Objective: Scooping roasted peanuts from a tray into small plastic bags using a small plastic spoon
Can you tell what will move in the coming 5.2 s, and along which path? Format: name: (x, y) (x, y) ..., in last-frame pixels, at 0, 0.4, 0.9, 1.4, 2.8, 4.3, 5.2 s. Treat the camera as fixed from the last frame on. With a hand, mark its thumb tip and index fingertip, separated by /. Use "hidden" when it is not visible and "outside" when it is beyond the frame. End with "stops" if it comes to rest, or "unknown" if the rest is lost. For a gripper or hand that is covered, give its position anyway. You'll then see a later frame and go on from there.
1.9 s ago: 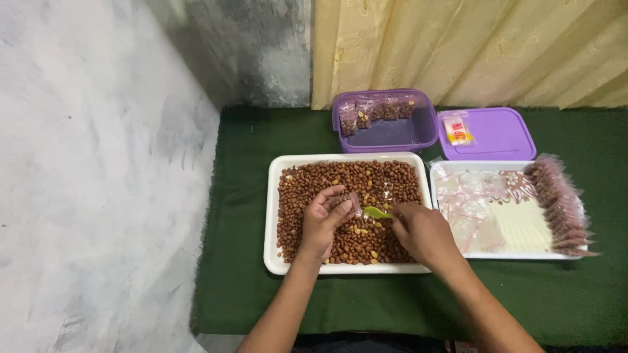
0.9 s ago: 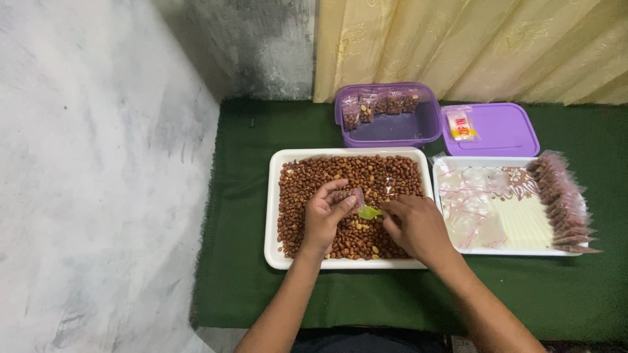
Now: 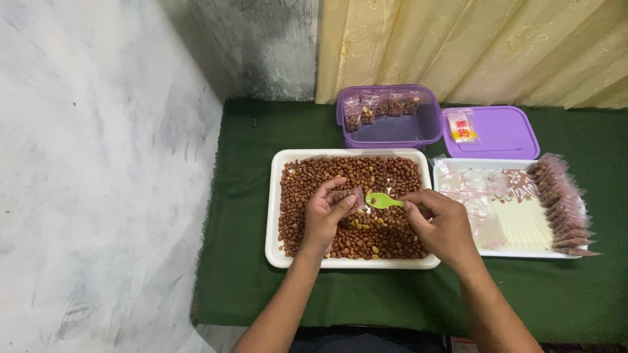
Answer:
small green plastic spoon: (387, 201) (383, 200) (377, 195) (378, 199) (375, 200) (386, 219) (380, 231)
small clear zip bag: (348, 199) (350, 200) (350, 202) (351, 203) (349, 201) (348, 201) (362, 210)
left hand: (354, 196)/(344, 179) (357, 199)/(347, 180) (353, 198)/(348, 181) (355, 199)/(348, 181) (354, 198)/(347, 181) (351, 203)/(347, 183) (373, 214)/(350, 173)
right hand: (408, 208)/(399, 201) (402, 206)/(396, 199) (393, 201)/(391, 197) (393, 204)/(392, 199) (391, 207)/(389, 203) (405, 230)/(403, 222) (376, 214)/(373, 214)

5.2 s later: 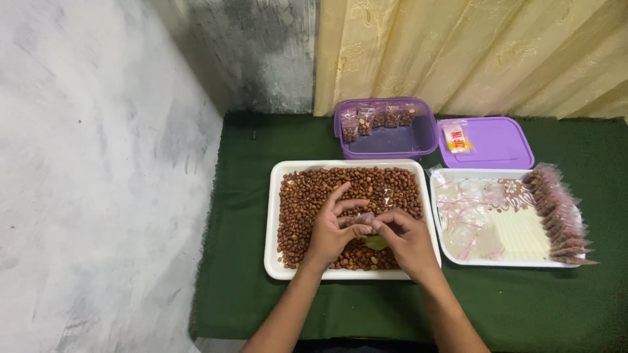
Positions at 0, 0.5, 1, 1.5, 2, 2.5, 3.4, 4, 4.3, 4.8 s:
left hand: (371, 224)/(348, 184) (366, 221)/(349, 186) (364, 222)/(353, 189) (364, 220)/(354, 192) stops

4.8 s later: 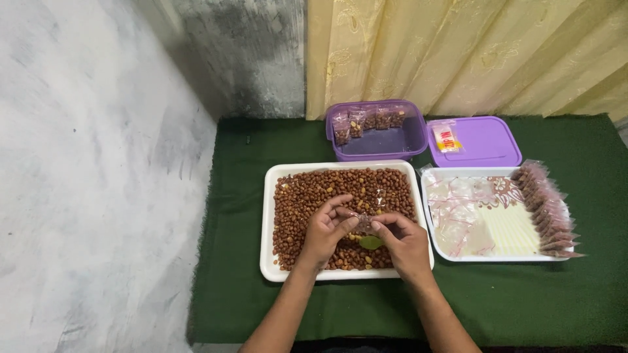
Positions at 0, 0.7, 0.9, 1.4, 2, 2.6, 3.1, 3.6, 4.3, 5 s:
small clear zip bag: (362, 225) (362, 222) (364, 222) (517, 209) (548, 173) (519, 174) stops
left hand: (356, 219)/(350, 197) (356, 218)/(344, 193) (358, 220)/(344, 193) (361, 224)/(357, 199) (378, 224)/(378, 203) (373, 221)/(375, 203) stops
right hand: (375, 227)/(373, 223) (373, 226)/(373, 222) (375, 227)/(375, 223) (536, 219)/(536, 209) (548, 176)/(541, 164) (525, 163)/(524, 162) (529, 163)/(528, 163) (519, 192)/(511, 177) (509, 191)/(511, 186) (508, 193)/(506, 177)

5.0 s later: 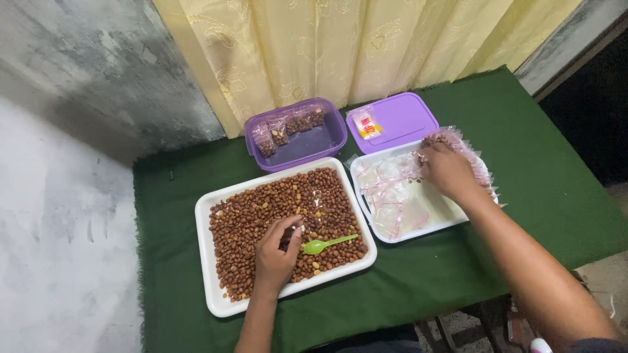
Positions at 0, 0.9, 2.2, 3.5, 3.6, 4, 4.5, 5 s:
small clear zip bag: hidden hidden (308, 233) (296, 240) (296, 240) (303, 232) (302, 243) (301, 243)
left hand: (299, 234)/(299, 218) (300, 229)/(302, 215) (291, 236)/(284, 214) (308, 247)/(297, 224) (308, 247)/(298, 224) (297, 241)/(277, 212) (310, 248)/(303, 224) (310, 248)/(305, 227)
right hand: (427, 167)/(422, 152) (415, 188)/(409, 181) (321, 230)/(325, 215) (320, 231)/(320, 221) (316, 238)/(315, 227) (320, 235)/(320, 231) (314, 242)/(316, 238) (312, 242)/(309, 240)

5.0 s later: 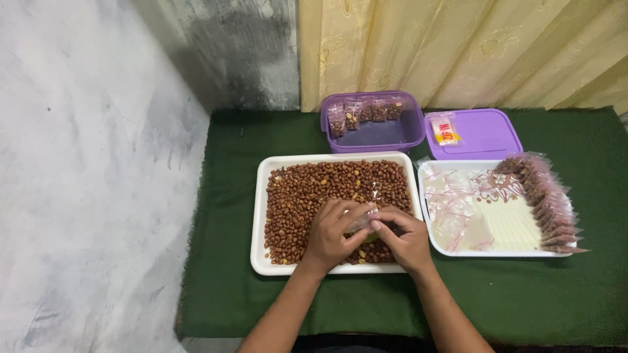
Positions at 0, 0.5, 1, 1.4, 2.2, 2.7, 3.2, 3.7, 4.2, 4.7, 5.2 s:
small green plastic spoon: (372, 237) (376, 238) (398, 209) (377, 208) (375, 206) (393, 201) (382, 198) (376, 205) (376, 200) (372, 201) (390, 208)
small clear zip bag: (362, 221) (349, 208) (348, 209) (349, 209) (350, 213) (341, 205) (341, 206) (344, 206) (349, 209) (347, 209) (335, 203)
left hand: (369, 228)/(373, 206) (363, 214)/(353, 192) (362, 213)/(353, 192) (361, 212)/(352, 192) (367, 221)/(359, 195) (354, 210)/(344, 188) (355, 209)/(345, 187) (357, 210)/(348, 187) (364, 217)/(353, 192) (361, 216)/(353, 192) (349, 203)/(338, 184)
right hand: (373, 223)/(371, 220) (383, 247)/(383, 236) (417, 215)/(409, 207) (388, 212)/(387, 207) (390, 211)/(387, 203) (407, 206)/(408, 200) (393, 203)/(394, 198) (388, 208)/(384, 203) (389, 207)/(386, 198) (385, 206)/(383, 197) (403, 214)/(403, 208)

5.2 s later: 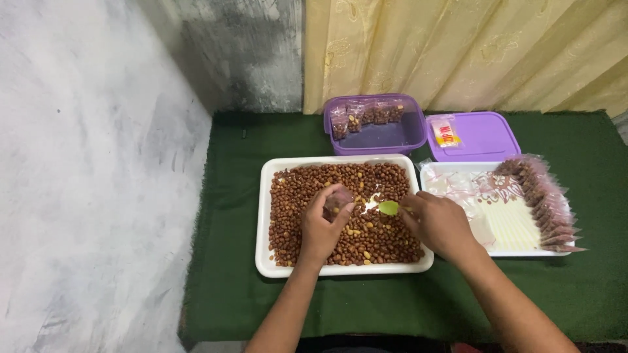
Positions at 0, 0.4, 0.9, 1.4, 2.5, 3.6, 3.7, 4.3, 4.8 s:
small green plastic spoon: (391, 208) (374, 206) (380, 205) (373, 201) (385, 205) (374, 204) (374, 203) (386, 210) (385, 218)
small clear zip bag: (339, 203) (340, 204) (345, 205) (351, 211) (345, 206) (351, 210) (350, 209) (343, 204) (344, 204)
left hand: (353, 204)/(341, 185) (355, 203)/(345, 185) (358, 207)/(347, 188) (367, 217)/(357, 193) (361, 211)/(350, 190) (366, 215)/(357, 192) (366, 216)/(357, 192) (358, 208)/(347, 188) (356, 214)/(347, 190)
right hand: (405, 214)/(404, 208) (384, 210)/(385, 205) (393, 209)/(388, 202) (386, 207)/(382, 197) (398, 212)/(396, 206) (387, 208)/(383, 199) (387, 209)/(383, 199) (400, 218)/(394, 209) (395, 229)/(395, 220)

